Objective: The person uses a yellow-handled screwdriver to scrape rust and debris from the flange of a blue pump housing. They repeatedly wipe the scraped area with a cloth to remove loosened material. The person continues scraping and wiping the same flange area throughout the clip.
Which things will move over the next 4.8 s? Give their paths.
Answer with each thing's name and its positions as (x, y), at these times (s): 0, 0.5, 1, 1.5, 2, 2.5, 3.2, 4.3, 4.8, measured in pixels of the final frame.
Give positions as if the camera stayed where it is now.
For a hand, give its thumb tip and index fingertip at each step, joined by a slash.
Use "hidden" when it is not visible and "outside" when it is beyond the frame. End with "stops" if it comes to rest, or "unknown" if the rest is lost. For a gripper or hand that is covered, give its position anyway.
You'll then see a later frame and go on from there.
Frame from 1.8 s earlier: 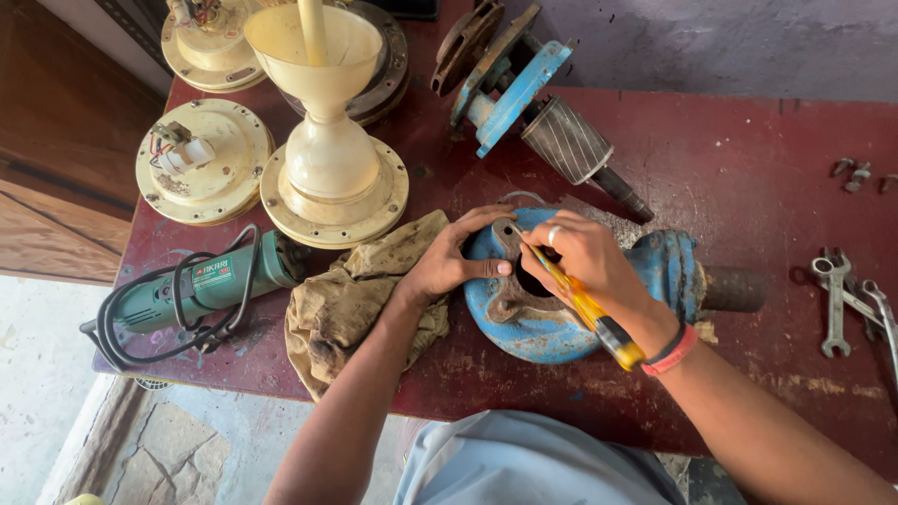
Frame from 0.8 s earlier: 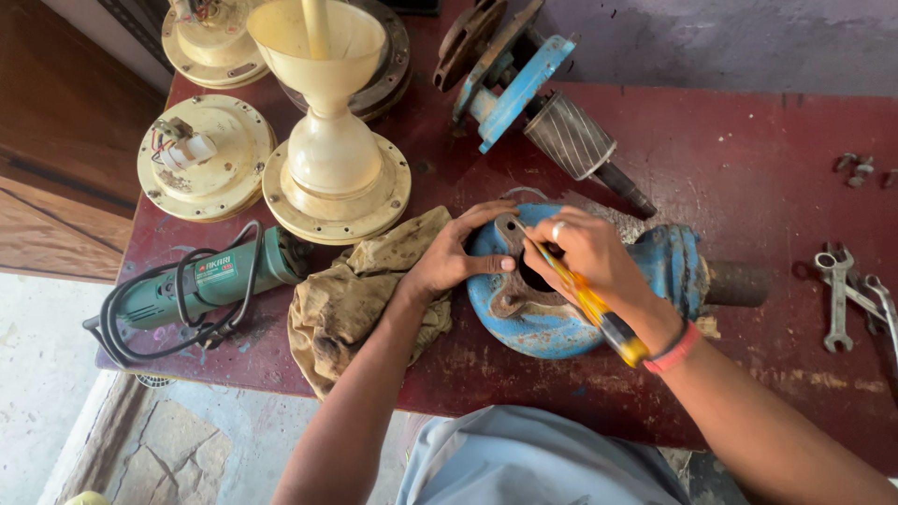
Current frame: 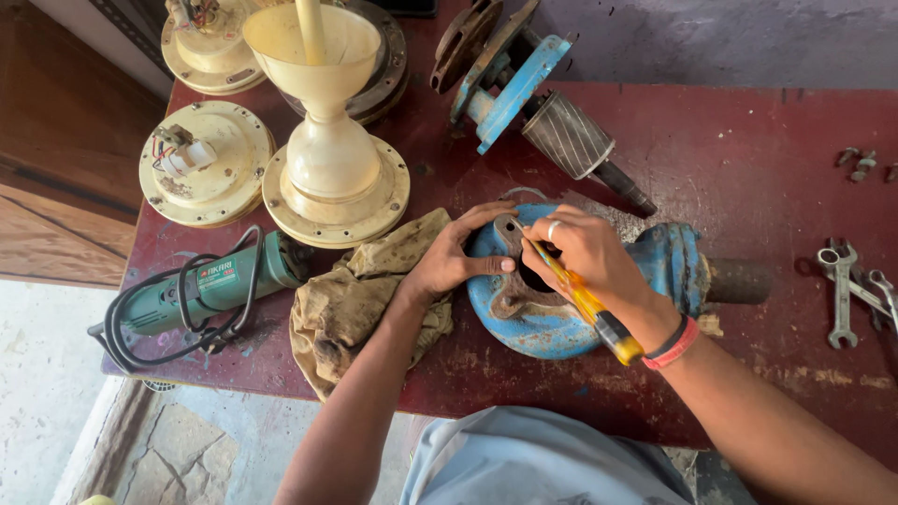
yellow-handled screwdriver: (585, 299) (595, 316) (599, 317) (590, 310) (589, 312) (596, 310) (593, 302) (597, 306) (595, 311)

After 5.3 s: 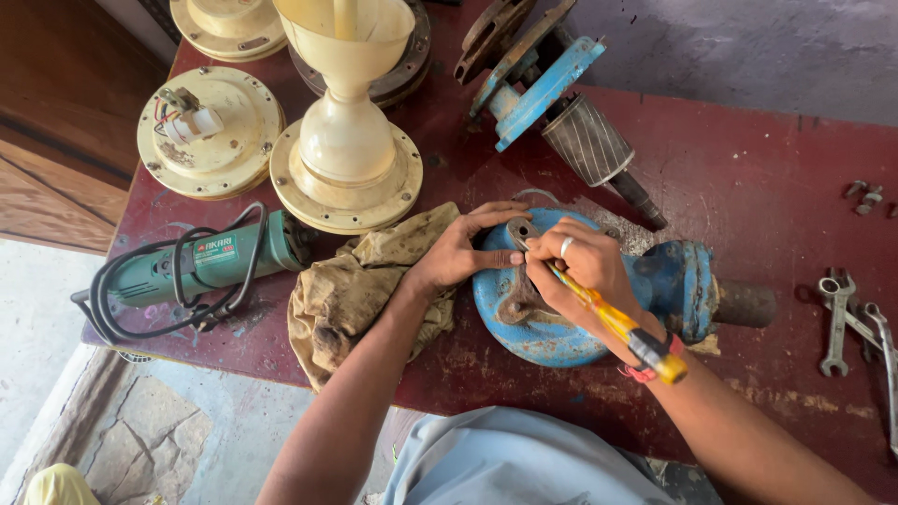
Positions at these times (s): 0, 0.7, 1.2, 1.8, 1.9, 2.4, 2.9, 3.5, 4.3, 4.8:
yellow-handled screwdriver: (606, 311) (604, 303) (607, 315) (606, 312) (593, 297) (601, 312) (604, 317) (609, 301) (623, 297) (638, 309)
left hand: (521, 266)/(530, 219) (521, 265)/(530, 219) (521, 265)/(530, 217) (520, 266)/(529, 219) (520, 265)/(530, 218) (520, 266)/(529, 219) (521, 267)/(531, 220) (521, 266)/(530, 220) (503, 261)/(526, 208) (456, 264)/(467, 207)
right hand: (527, 254)/(537, 254) (526, 253)/(534, 250) (523, 257)/(532, 254) (524, 253)/(534, 250) (523, 252)/(531, 248) (524, 255)/(532, 254) (526, 255)/(534, 255) (529, 248)/(535, 245) (536, 245)/(544, 243) (555, 236)/(565, 244)

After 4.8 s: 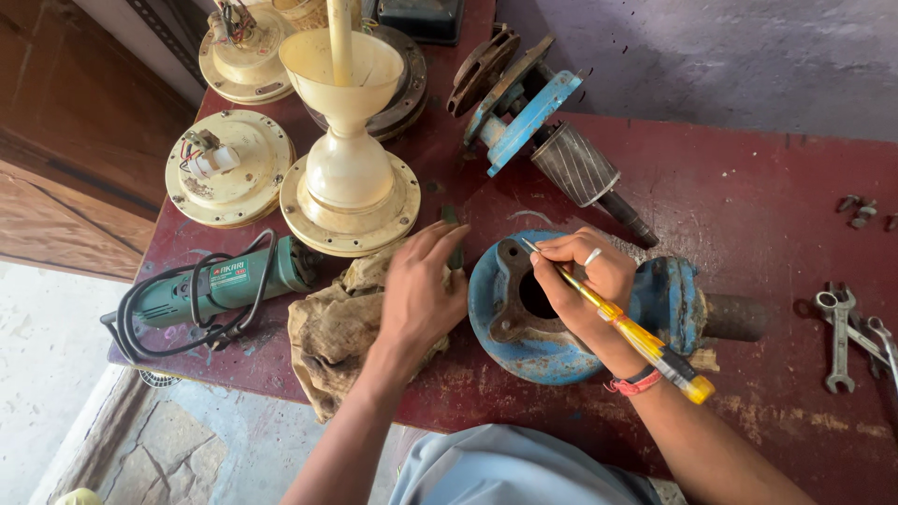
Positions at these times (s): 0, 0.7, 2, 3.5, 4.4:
yellow-handled screwdriver: (617, 318) (642, 324) (648, 319) (654, 322) (641, 314)
dirty beige cloth: (351, 325) (430, 309) (412, 322) (392, 342) (410, 376)
left hand: (448, 281)/(458, 227) (451, 275)/(442, 244) (503, 304)/(507, 276) (479, 341)/(483, 314) (538, 406)/(567, 368)
right hand: (537, 251)/(546, 258) (563, 241)/(573, 242) (580, 234)/(592, 234) (568, 236)/(579, 236) (563, 235)/(573, 236)

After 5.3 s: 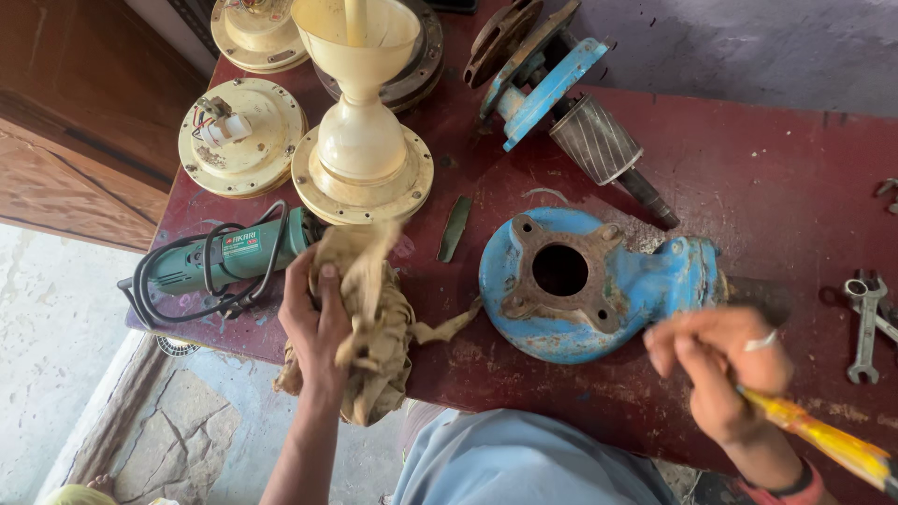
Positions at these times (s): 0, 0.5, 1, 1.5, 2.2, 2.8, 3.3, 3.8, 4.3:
yellow-handled screwdriver: (793, 417) (645, 393) (664, 383) stops
dirty beige cloth: (365, 323) (406, 310) (413, 328) (384, 294) (396, 259) (395, 255) (409, 336) (409, 362) (409, 372)
left hand: (332, 267)/(329, 256) (330, 233)/(359, 208) (297, 229)/(361, 187) (313, 233)/(371, 183) (336, 236)/(377, 185) (302, 159)/(372, 93) (448, 233)/(440, 194) (390, 270)/(402, 258) (459, 268)/(435, 225)
right hand: (678, 343)/(673, 334) (659, 413)/(662, 390) (426, 372)/(427, 287) (352, 346)/(381, 233) (385, 257)/(383, 251) (374, 246)/(366, 193) (402, 422)/(385, 363) (578, 339)/(567, 319) (675, 308)/(672, 290)

